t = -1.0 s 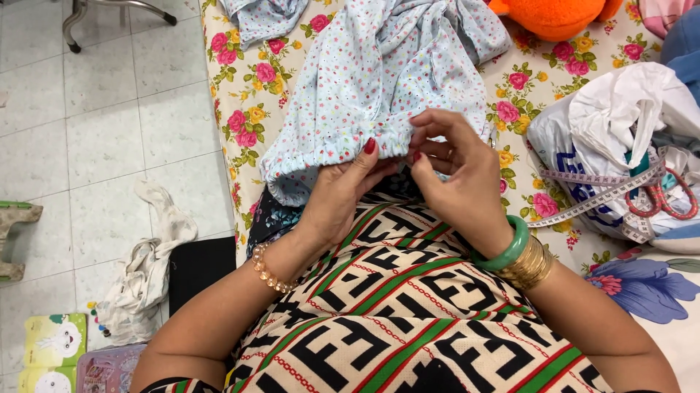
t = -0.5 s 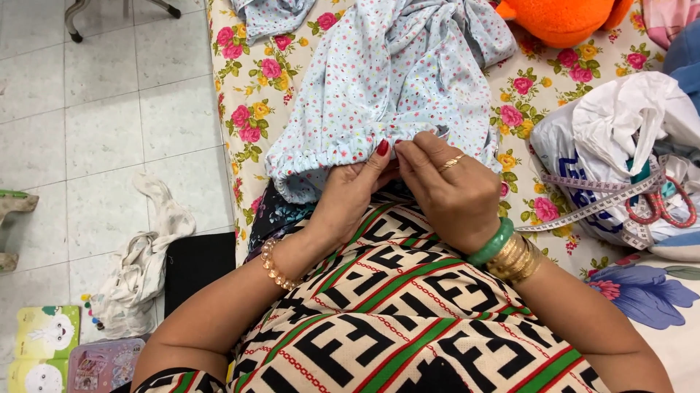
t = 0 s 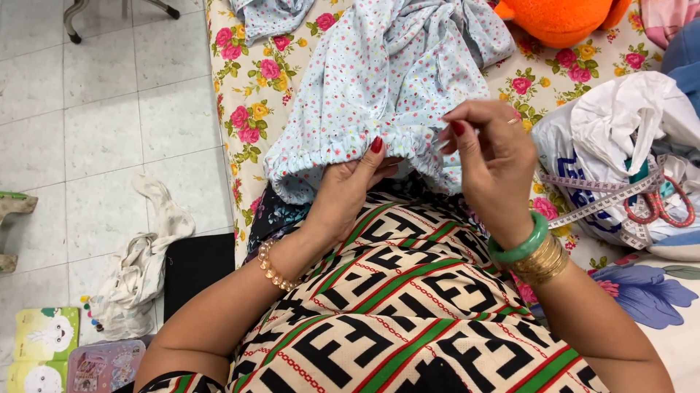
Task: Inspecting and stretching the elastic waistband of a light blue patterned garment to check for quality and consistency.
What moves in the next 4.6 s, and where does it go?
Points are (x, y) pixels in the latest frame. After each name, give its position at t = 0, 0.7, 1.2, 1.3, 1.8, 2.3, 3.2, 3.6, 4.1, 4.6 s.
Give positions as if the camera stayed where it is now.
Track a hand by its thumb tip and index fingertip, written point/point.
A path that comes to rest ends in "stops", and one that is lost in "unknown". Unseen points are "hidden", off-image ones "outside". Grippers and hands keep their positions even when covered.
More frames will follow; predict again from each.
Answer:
light blue dotted pants: (388, 87) (390, 85) (392, 88) (393, 86) (397, 86) (402, 89) (394, 95) (397, 102) (396, 95) (395, 95)
left hand: (387, 141)/(403, 154) (384, 156)/(391, 189) (384, 153)/(368, 208) (378, 150)/(365, 207) (347, 143)/(352, 176) (361, 158)/(391, 141) (343, 177)/(343, 174) (345, 175)/(355, 179) (371, 180)/(376, 190) (379, 184)/(376, 196)
right hand: (457, 124)/(447, 120) (408, 146)/(411, 142) (409, 162)/(410, 174) (416, 160)/(413, 172) (392, 179)/(401, 144) (414, 165)/(407, 150) (414, 171)/(411, 172) (486, 140)/(487, 164) (407, 178)/(407, 168) (398, 174)/(397, 172)

